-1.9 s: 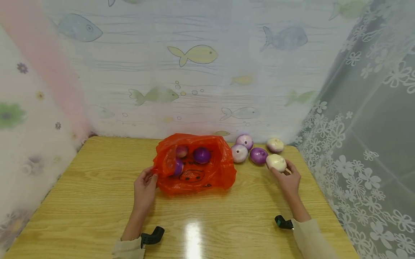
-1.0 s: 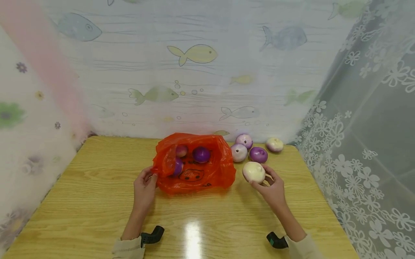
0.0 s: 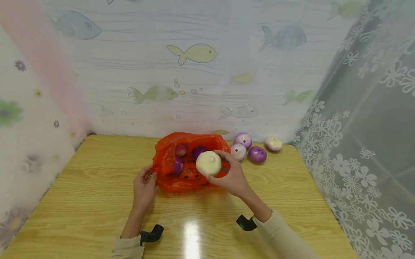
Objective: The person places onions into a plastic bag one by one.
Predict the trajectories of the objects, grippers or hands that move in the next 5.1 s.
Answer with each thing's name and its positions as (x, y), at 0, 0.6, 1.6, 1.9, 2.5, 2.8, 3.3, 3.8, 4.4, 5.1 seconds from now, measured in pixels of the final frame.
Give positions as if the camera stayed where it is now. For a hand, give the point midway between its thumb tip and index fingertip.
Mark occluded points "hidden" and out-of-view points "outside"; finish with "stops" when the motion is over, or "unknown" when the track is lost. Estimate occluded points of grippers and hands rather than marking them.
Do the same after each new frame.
cream white onion: (208, 163) (192, 161) (194, 164) (196, 159) (195, 153) (192, 158) (197, 159) stops
right hand: (209, 164) (190, 161) (194, 163) (195, 159) (195, 153) (194, 154) (194, 158) (200, 161) (234, 161) (253, 169)

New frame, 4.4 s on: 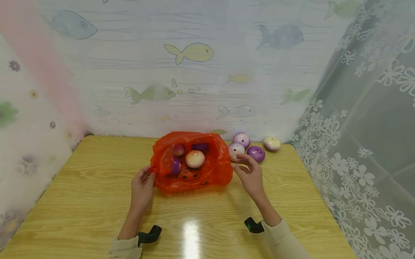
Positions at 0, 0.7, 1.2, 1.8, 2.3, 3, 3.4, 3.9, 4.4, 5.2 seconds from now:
dark purple onion: (256, 154) (256, 154) (256, 154) (256, 154) (256, 153) (256, 154) (256, 157) (253, 161) (251, 168) (227, 172)
right hand: (232, 160) (251, 168) (257, 163) (256, 155) (255, 153) (255, 154) (254, 158) (252, 162) (250, 169) (227, 173)

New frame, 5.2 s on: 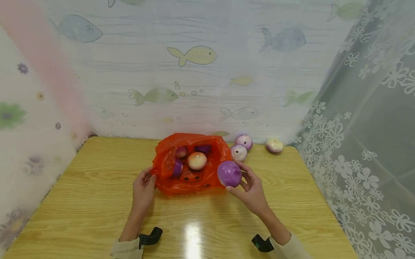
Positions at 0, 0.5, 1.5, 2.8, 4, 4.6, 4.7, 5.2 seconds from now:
dark purple onion: (229, 173) (204, 164) (192, 173) (184, 169) stops
right hand: (229, 174) (204, 165) (191, 172) (180, 168) (188, 165) (218, 151) (226, 150) (244, 158)

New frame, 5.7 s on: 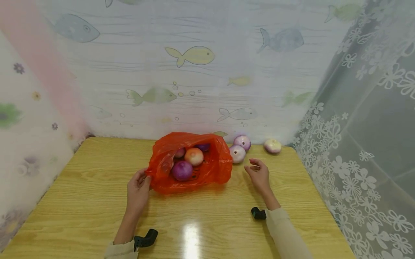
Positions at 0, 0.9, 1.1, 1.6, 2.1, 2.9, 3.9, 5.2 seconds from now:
white and lilac onion: (237, 154) (237, 153) (237, 153) (239, 154) (241, 154) (227, 156) (194, 162) (209, 167)
right hand: (245, 163) (238, 153) (237, 153) (238, 155) (242, 155) (228, 156) (195, 159) (210, 149)

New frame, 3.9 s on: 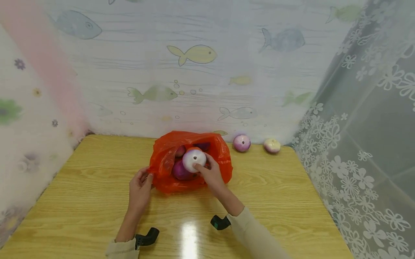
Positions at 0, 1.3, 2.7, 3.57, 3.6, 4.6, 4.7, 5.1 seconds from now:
white and lilac onion: (194, 160) (210, 166) stops
right hand: (196, 157) (211, 148) (245, 152) (248, 144) (248, 144) (243, 143) stops

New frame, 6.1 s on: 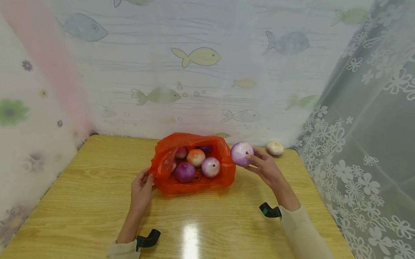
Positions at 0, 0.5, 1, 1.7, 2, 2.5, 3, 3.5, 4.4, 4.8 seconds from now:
purple and white onion: (242, 154) (219, 160) (193, 162) (185, 156) (183, 155) stops
right hand: (245, 152) (223, 157) (196, 159) (185, 153) (184, 151) (189, 150) (195, 152) (221, 154) (279, 176) (282, 167)

